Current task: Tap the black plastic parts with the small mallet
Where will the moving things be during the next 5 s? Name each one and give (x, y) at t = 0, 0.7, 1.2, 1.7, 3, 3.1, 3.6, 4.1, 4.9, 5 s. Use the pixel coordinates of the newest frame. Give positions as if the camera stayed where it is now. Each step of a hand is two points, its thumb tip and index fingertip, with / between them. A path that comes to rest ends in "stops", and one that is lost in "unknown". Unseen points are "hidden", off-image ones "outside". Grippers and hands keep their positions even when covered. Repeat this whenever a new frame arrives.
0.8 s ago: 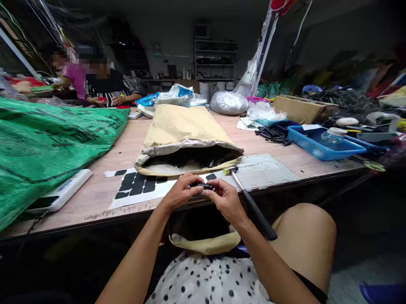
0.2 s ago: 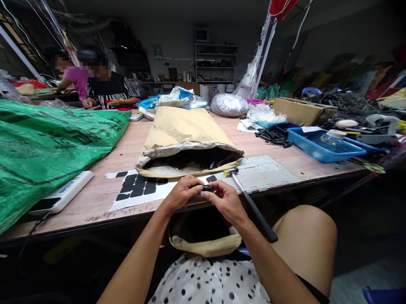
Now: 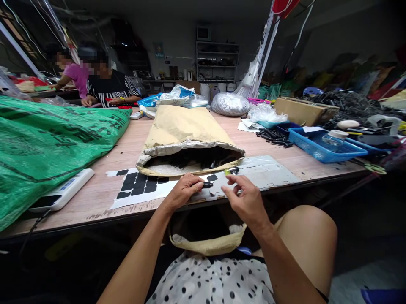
small mallet with black and yellow head: (240, 187) (242, 193) (233, 195) (233, 194) (247, 185) (246, 185) (248, 185) (248, 185) (228, 193) (223, 194)
black plastic part: (206, 185) (205, 184) (203, 185) (204, 185) (212, 192) (222, 210) hidden hidden hidden hidden
left hand: (204, 183)/(206, 189) (204, 186)/(205, 184) (204, 189)/(206, 185) (203, 189)/(204, 185) (210, 193)/(213, 192) (218, 213)/(222, 210) (219, 213)/(219, 213) (187, 164)/(182, 164) (204, 186)/(204, 182) (204, 186)/(205, 183)
right hand: (225, 187)/(225, 177) (240, 201)/(237, 189) (235, 202)/(227, 184) (235, 200)/(227, 182) (250, 189)/(244, 179) (250, 189)/(244, 179) (249, 189)/(244, 179) (250, 189)/(244, 179) (235, 196)/(224, 184) (231, 199)/(219, 187)

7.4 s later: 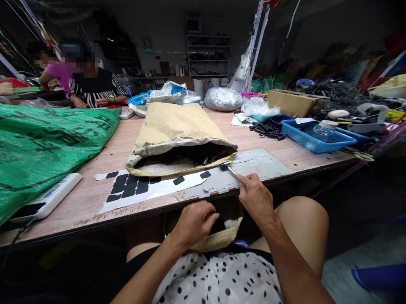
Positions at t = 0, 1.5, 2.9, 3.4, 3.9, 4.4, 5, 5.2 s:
small mallet with black and yellow head: (239, 180) (230, 182) (239, 181) stops
black plastic part: hidden (199, 177) (200, 177) (200, 176) (217, 218) hidden hidden hidden
left hand: (216, 215)/(216, 216) (197, 182)/(197, 179) (195, 182)/(197, 178) (193, 176)/(196, 181) (210, 218)/(214, 218) (213, 205)/(214, 210) (179, 156)/(176, 159) (178, 162)/(177, 162)
right hand: (243, 185)/(236, 176) (233, 186)/(227, 176) (244, 188)/(238, 178) stops

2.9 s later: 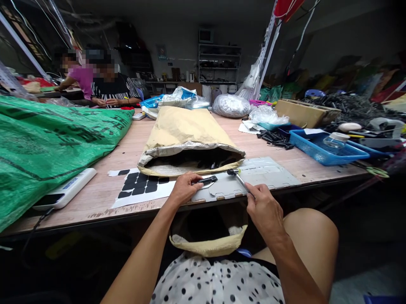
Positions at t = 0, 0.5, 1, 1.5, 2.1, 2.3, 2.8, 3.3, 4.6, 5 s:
small mallet with black and yellow head: (246, 187) (245, 187) (246, 188) (246, 188) (245, 188) (246, 187) (248, 189) (225, 191) (241, 188) (245, 187)
black plastic part: (207, 180) (207, 179) (223, 222) hidden hidden hidden hidden hidden hidden hidden
black plastic part: hidden hidden hidden hidden hidden (182, 163) (198, 173) (202, 179) stops
left hand: (202, 184)/(204, 181) (201, 178)/(203, 183) (216, 222)/(220, 222) (220, 209)/(220, 214) (187, 158)/(185, 161) (187, 164)/(185, 164) (196, 177)/(196, 174) (199, 184)/(199, 179) (195, 186)/(200, 179) (198, 184)/(199, 180)
right hand: (251, 194)/(245, 184) (250, 194)/(244, 185) (250, 194)/(244, 185) (250, 194)/(244, 184) (251, 194)/(244, 185) (251, 194)/(244, 185) (250, 193)/(246, 184) (230, 196)/(222, 184) (245, 194)/(239, 183) (251, 193)/(244, 185)

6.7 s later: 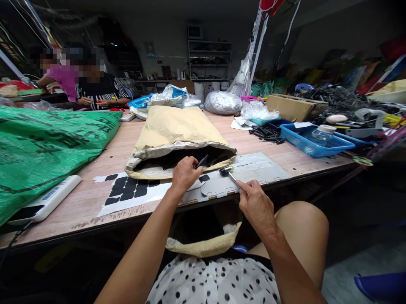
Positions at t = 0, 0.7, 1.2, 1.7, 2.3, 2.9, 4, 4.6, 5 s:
small mallet with black and yellow head: (239, 186) (216, 190) (207, 193) (219, 188) (234, 187) (235, 185) (236, 187) (218, 193) (209, 195)
black plastic part: (202, 161) (193, 182) (188, 182) (193, 182) (194, 183) (214, 227) hidden hidden hidden
black plastic part: hidden hidden hidden hidden hidden hidden (183, 167) (194, 183) (190, 183)
left hand: (200, 168)/(198, 167) (192, 186)/(193, 182) (191, 186)/(194, 182) (192, 186)/(193, 182) (193, 187)/(192, 183) (208, 230)/(212, 224) (184, 171)/(182, 169) (196, 187)/(195, 183) (196, 188)/(195, 184)
right hand: (243, 190)/(236, 181) (222, 195)/(214, 184) (215, 199)/(204, 188) (226, 195)/(217, 184) (239, 192)/(233, 184) (240, 191)/(233, 183) (239, 192)/(233, 183) (225, 198)/(216, 186) (219, 203)/(207, 189)

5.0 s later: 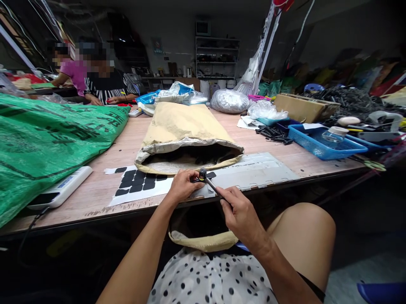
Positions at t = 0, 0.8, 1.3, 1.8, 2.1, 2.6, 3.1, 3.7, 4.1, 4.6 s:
small mallet with black and yellow head: (217, 192) (239, 186) (238, 185) (238, 185) (238, 186) (238, 185) (237, 186) (217, 189) (221, 189) (232, 185)
black plastic part: (197, 179) (202, 179) (202, 180) (216, 219) hidden hidden hidden hidden hidden hidden
left hand: (203, 184)/(202, 180) (202, 183)/(202, 180) (202, 184)/(202, 180) (214, 222)/(215, 221) (222, 216)/(220, 218) (200, 159)/(196, 161) (201, 178)/(200, 177) stops
right hand: (226, 199)/(215, 186) (247, 194)/(239, 184) (244, 195)/(238, 184) (245, 194)/(237, 183) (245, 194)/(238, 184) (244, 194)/(237, 184) (244, 194)/(237, 184) (225, 194)/(215, 182) (225, 196)/(216, 183) (239, 192)/(230, 181)

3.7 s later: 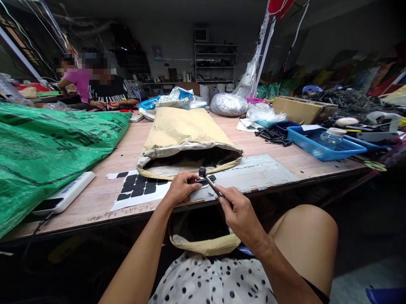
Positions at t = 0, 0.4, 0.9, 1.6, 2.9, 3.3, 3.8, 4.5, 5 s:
small mallet with black and yellow head: (217, 192) (220, 192) (231, 188) (240, 187) (240, 186) (240, 187) (241, 189) (217, 194) (224, 192)
black plastic part: hidden hidden hidden hidden hidden (179, 163) (202, 179) (198, 180) (201, 180)
left hand: (201, 185)/(201, 180) (201, 184)/(202, 180) (200, 184)/(201, 180) (200, 182)/(200, 181) (176, 160)/(174, 161) (183, 166)/(181, 165) (202, 183)/(201, 180) stops
right hand: (224, 197)/(214, 186) (225, 199)/(216, 186) (238, 195)/(230, 184) (246, 194)/(239, 185) (246, 194)/(239, 185) (246, 193)/(239, 185) (245, 195)/(239, 185) (224, 200)/(214, 187) (229, 199)/(220, 186)

